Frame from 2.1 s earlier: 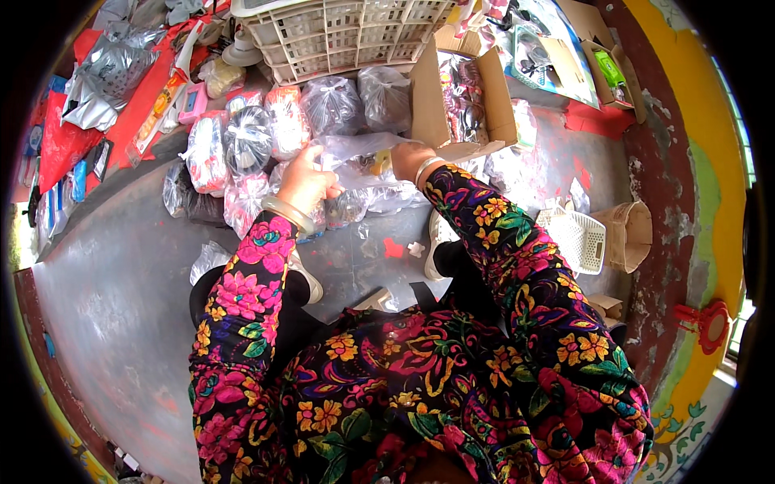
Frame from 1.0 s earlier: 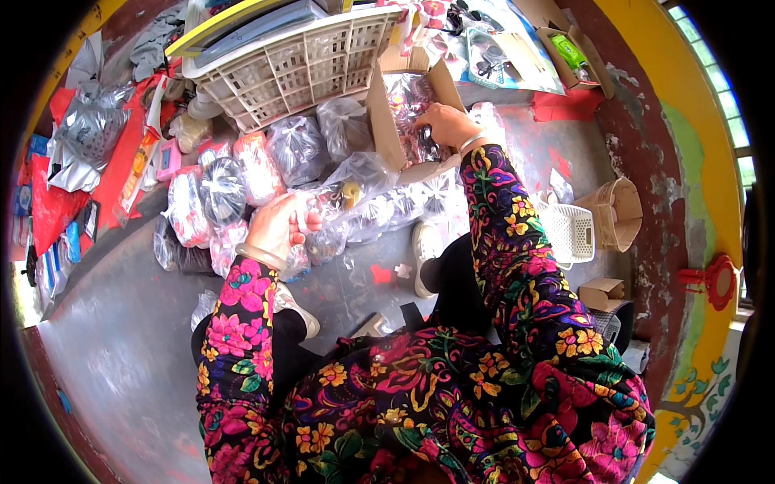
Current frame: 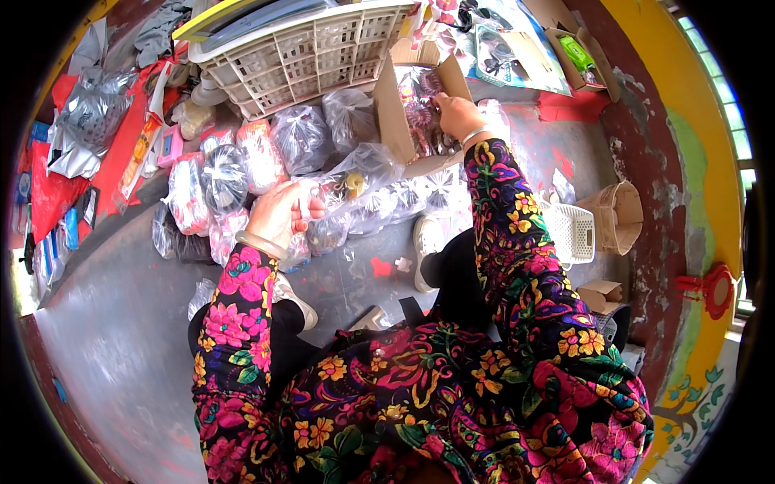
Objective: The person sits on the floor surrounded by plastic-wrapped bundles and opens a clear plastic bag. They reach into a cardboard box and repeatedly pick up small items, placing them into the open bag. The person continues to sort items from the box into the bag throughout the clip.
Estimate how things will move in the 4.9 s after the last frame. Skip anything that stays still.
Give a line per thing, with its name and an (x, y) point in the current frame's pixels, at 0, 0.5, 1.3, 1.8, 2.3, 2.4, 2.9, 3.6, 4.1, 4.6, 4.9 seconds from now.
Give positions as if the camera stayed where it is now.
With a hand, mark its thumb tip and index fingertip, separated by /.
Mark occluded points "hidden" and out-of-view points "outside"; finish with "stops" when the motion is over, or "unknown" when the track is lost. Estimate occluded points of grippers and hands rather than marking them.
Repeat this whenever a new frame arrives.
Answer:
clear plastic bag: (351, 179) (348, 179) (327, 178) (330, 184) (336, 185) (334, 186) (355, 183) (354, 183) (351, 189) (312, 197) (314, 198)
black hair tie packet: (432, 111) (438, 98) (332, 195) (330, 183) (330, 188) (331, 188) (352, 183) (352, 183) (354, 184) hidden hidden
small pinkish hair accessory packet: hidden hidden hidden hidden hidden hidden (431, 124) (416, 119) (434, 103) (313, 195) (310, 204)
left hand: (300, 181)/(315, 187) (297, 182)/(313, 186) (292, 185)/(305, 181) (291, 187)/(306, 183) (292, 188)/(306, 184) (293, 186)/(309, 185) (299, 187)/(313, 191) (302, 188)/(316, 189) (297, 197)/(303, 191) (284, 198)/(292, 190) (285, 202)/(294, 192)
right hand: (446, 113)/(442, 101) (456, 90)/(452, 85) (335, 187)/(339, 192) (347, 185)/(353, 185) (363, 175)/(366, 173) (363, 172)/(366, 172) (436, 114)/(444, 123) (414, 117)/(426, 112) (436, 92)/(440, 85) (327, 197)/(327, 191) (317, 201)/(320, 195)

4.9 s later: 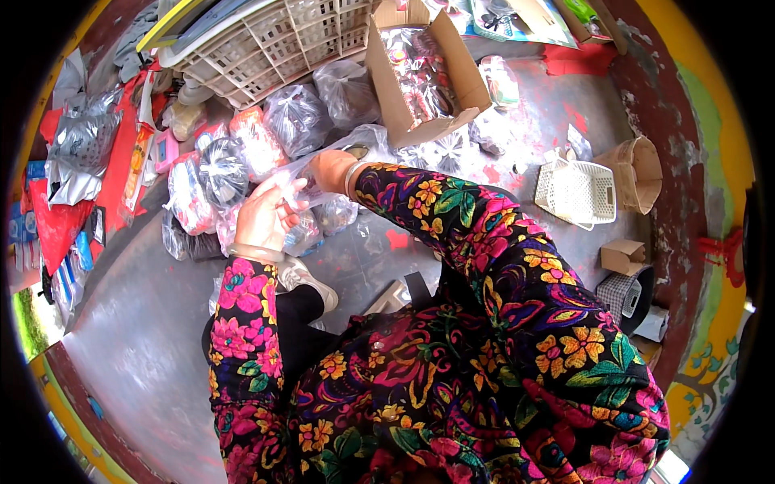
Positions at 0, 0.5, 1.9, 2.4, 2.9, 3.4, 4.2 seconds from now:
clear plastic bag: (310, 177) (336, 178) (332, 183) (357, 166) (343, 177) (350, 174) (351, 176)
red striped hair accessory packet: hidden hidden (341, 160) (370, 151) (350, 165) stops
left hand: (277, 187)/(286, 175) (283, 187)/(292, 185) (288, 179)/(299, 177) (290, 174)/(303, 176) (284, 179)/(297, 179) stops
right hand: (316, 178)/(319, 172) (344, 152)/(343, 152) (344, 139)/(355, 136) (370, 161)/(362, 157) (386, 166)/(388, 160) (430, 65)/(422, 59) (438, 60)/(442, 61)

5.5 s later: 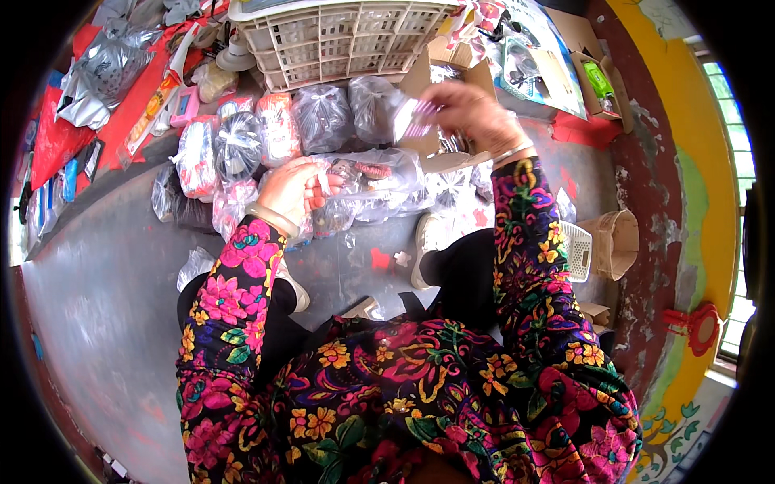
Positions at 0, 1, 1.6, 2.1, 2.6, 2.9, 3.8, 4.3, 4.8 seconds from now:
clear plastic bag: (373, 179) (359, 179) (375, 178) (371, 179) (352, 183) (343, 173) (370, 179) stops
purple striped hair accessory packet: (418, 117) (371, 172) hidden hidden hidden hidden hidden hidden hidden
red hair ornament packet: hidden (469, 116) (458, 109) (475, 79) (363, 172) (335, 172) (329, 179) (338, 168) (335, 167)
hair tie packet with pink beads: hidden hidden hidden hidden hidden hidden (451, 118) (452, 114) (409, 117)
right hand: (436, 119)/(426, 107) (398, 175)/(396, 171) (468, 111)/(472, 106) (481, 81)/(474, 75) (379, 173)/(372, 171) (353, 173)/(344, 164) (452, 103)/(461, 104) (451, 103)/(453, 108) (432, 101)/(425, 101)

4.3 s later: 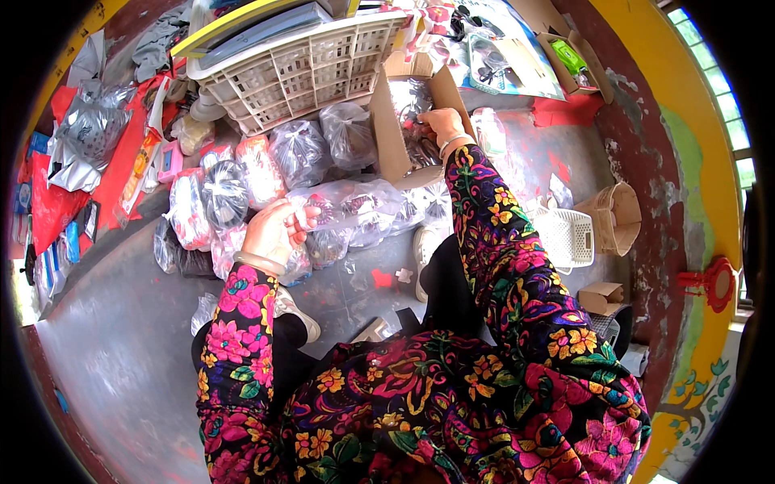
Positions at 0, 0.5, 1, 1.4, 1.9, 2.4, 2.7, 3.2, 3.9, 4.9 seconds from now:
clear plastic bag: (351, 206) (348, 210) (328, 209) (328, 207) (343, 213) (347, 211) (354, 207) (345, 212) stops
hair tie packet with pink beads: (421, 126) (369, 141) (326, 214) (324, 216) (319, 214) (323, 209) (331, 206) (320, 207) (316, 208) hidden
olive green hair tie packet: hidden hidden hidden hidden hidden (425, 138) (439, 132) (352, 170) (343, 171) (344, 200)
right hand: (418, 115)/(421, 119) (387, 121)/(382, 122) (338, 207)/(333, 205) (334, 214)/(326, 211) (373, 139)/(365, 136) (434, 128)/(437, 130) (454, 120)/(459, 121) (378, 169)/(367, 168) (358, 172)/(358, 174) (371, 209)/(354, 200)

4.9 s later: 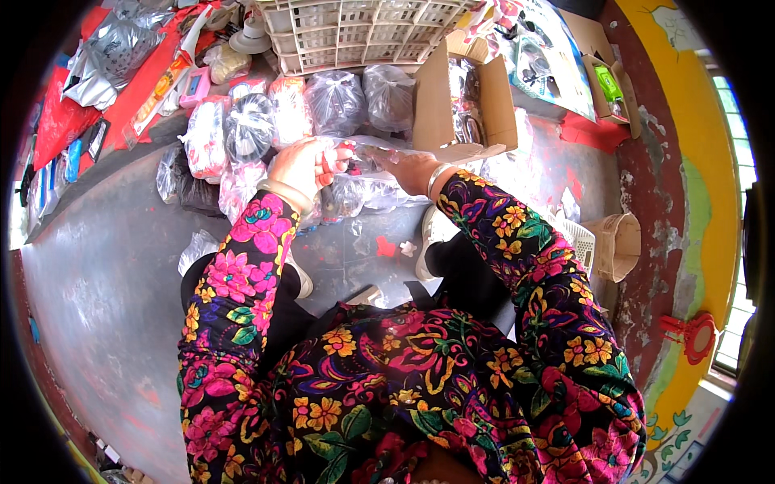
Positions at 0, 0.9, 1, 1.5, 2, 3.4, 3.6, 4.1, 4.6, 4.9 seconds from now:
dark hair tie packet: hidden hidden hidden (470, 128) (464, 118) (336, 155) stops
peach hair ornament packet: hidden hidden hidden hidden hidden hidden hidden (453, 106) (452, 97) (471, 79)
right hand: (398, 172)/(382, 159) (397, 158)/(384, 141) (395, 152)/(384, 140) (483, 123)/(468, 111) (478, 121)/(471, 114) (380, 127)/(375, 130) (468, 85)/(462, 86) (450, 100)/(470, 93) (457, 92)/(458, 93) (476, 86)/(474, 85)

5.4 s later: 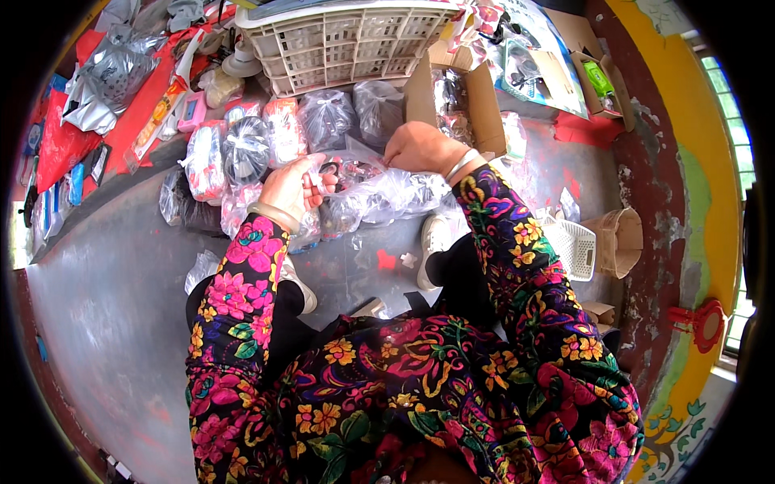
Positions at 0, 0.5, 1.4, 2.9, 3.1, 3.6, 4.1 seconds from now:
clear plastic bag: (363, 178) (339, 178) (355, 178) (378, 174) (369, 175) (348, 183) (362, 179)
peach hair ornament packet: (367, 152) (350, 184) hidden hidden hidden hidden hidden
pale pink hair accessory packet: hidden hidden hidden (468, 112) (468, 94) (347, 166) hidden
right hand: (395, 162)/(390, 160) (372, 187)/(367, 188) (381, 161)/(382, 160) (473, 111)/(481, 114) (474, 88)/(471, 85) (356, 171)/(355, 169) (365, 147)/(361, 150)

